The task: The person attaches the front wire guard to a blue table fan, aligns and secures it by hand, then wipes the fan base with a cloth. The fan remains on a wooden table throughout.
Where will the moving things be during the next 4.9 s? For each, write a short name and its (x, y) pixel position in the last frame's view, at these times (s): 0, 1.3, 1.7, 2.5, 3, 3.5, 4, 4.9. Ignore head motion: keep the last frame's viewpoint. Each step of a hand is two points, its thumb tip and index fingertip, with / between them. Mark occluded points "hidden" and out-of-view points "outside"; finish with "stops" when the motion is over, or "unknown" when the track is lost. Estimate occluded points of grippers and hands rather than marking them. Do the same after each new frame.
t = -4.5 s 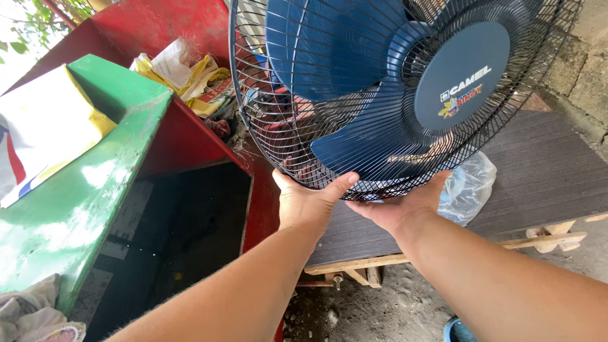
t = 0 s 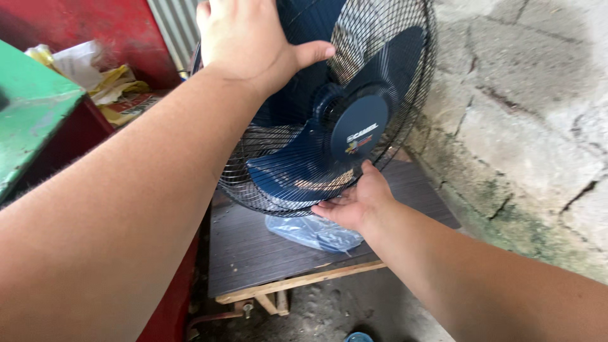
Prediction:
blue table fan with wire guard: (333, 105) (328, 93) (320, 99) (323, 96) (323, 96) (323, 96) (323, 96) (319, 104)
right hand: (365, 159)/(329, 179) (354, 178)/(345, 184) (362, 172)/(352, 186) (359, 162)/(355, 175) (361, 153)/(359, 168) (367, 153)/(364, 163) (373, 163)/(366, 167) (375, 150)/(355, 172)

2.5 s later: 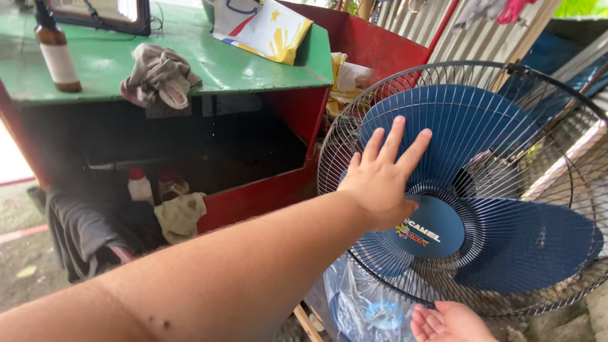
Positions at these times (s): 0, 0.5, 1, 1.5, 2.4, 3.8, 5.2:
left hand: (412, 212)/(428, 131) (405, 258)/(417, 180) (401, 263)/(413, 189) (397, 263)/(394, 190) (395, 258)/(391, 195) (342, 228)/(359, 252) (365, 256)/(375, 278)
right hand: (441, 307)/(425, 312) (451, 300)/(433, 308) (456, 308)/(443, 311) (457, 328)/(447, 325) (468, 316)/(428, 310) (495, 329)/(442, 320) (485, 316)/(439, 313)

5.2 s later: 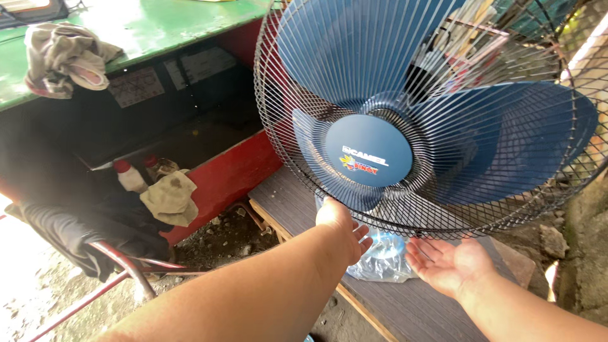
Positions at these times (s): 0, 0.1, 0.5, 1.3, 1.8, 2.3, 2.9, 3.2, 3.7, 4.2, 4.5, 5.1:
blue table fan with wire guard: (389, 123) (389, 126) (388, 125) (388, 128) (387, 130) (386, 129) (384, 134) (384, 135) (382, 136) (382, 132) (383, 131) (388, 137)
left hand: (331, 198)/(348, 218) (332, 199)/(348, 218) (331, 204)/(349, 223) (328, 199)/(354, 230) (329, 202)/(359, 235) (326, 203)/(355, 236) (326, 204)/(360, 247) (326, 207)/(354, 253) (327, 209)/(362, 242) (325, 207)/(357, 232) (328, 204)/(359, 228) (321, 204)/(352, 221)
right hand: (467, 237)/(421, 241) (464, 237)/(419, 240) (465, 227)/(415, 238) (459, 219)/(408, 230) (446, 210)/(419, 211) (445, 211)/(420, 210) (452, 220)/(422, 225) (451, 223)/(421, 228) (446, 234)/(409, 236) (443, 230)/(408, 235) (470, 222)/(415, 235) (482, 220)/(414, 239)

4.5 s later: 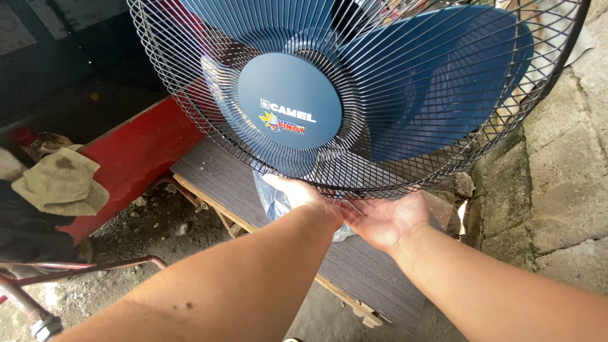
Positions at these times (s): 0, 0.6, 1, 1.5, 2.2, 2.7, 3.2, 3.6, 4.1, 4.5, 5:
blue table fan with wire guard: (318, 82) (323, 87) (323, 87) (323, 91) (311, 97) (316, 95) (315, 94) (315, 92) (324, 94) (333, 87) (339, 93)
left hand: (268, 172)/(305, 195) (259, 174)/(298, 189) (258, 170)/(295, 189) (259, 173)/(295, 178) (254, 179)/(289, 178) (257, 178)/(292, 168) (257, 180)/(289, 187) (259, 182)/(286, 188) (268, 185)/(293, 195) (292, 185)/(300, 190) (382, 197)/(376, 197)
right hand: (412, 183)/(360, 198) (424, 180)/(360, 203) (413, 190)/(356, 200) (412, 193)/(358, 201) (392, 186)/(355, 194) (399, 189)/(357, 198) (393, 191)/(363, 193) (394, 187)/(364, 190) (405, 188)/(370, 193) (412, 195)/(371, 199) (415, 192)/(391, 187)

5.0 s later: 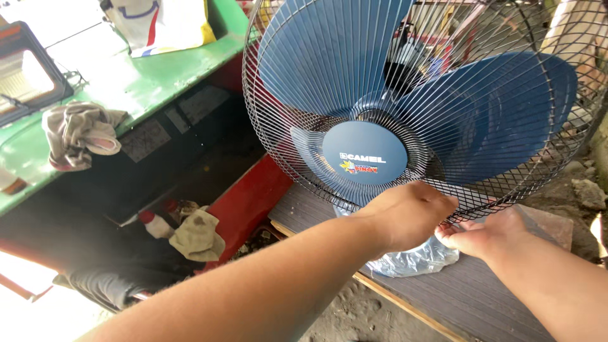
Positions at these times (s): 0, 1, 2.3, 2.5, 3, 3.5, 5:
blue table fan with wire guard: (385, 123) (394, 144) (399, 143) (405, 145) (409, 138) (421, 139) (401, 93)
right hand: (492, 197)/(464, 196) (488, 204)/(451, 218) (484, 204)/(455, 208) (484, 204)/(454, 213) (485, 207)/(453, 216) (499, 203)/(458, 215) (511, 198)/(460, 212)

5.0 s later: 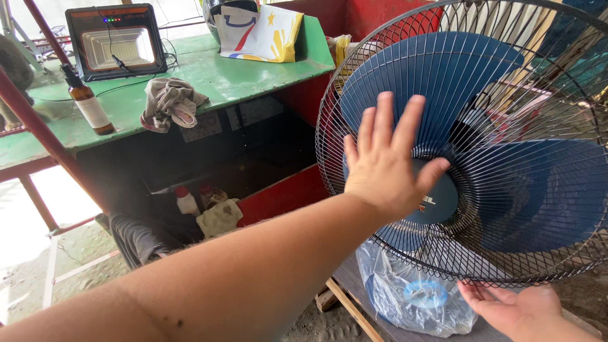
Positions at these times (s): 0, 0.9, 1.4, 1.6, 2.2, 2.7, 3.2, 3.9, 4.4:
blue table fan with wire guard: (447, 157) (435, 168) (437, 167) (435, 168) (430, 175) (444, 167) (446, 164) (443, 160) (443, 160)
left hand: (444, 169)/(420, 98) (352, 144)/(334, 184) (376, 134)/(335, 186) (376, 134)/(336, 187) (365, 106)/(313, 132) (334, 64)/(318, 86) (352, 69)/(334, 77) (286, 103)/(289, 111) (239, 100)/(239, 104)
right hand: (539, 288)/(480, 287) (541, 283)/(478, 284) (550, 272)/(481, 272) (537, 272)/(476, 275) (538, 279)/(483, 280) (583, 257)/(521, 256) outside/(548, 296) (496, 287)/(472, 278) (383, 213)/(365, 214)

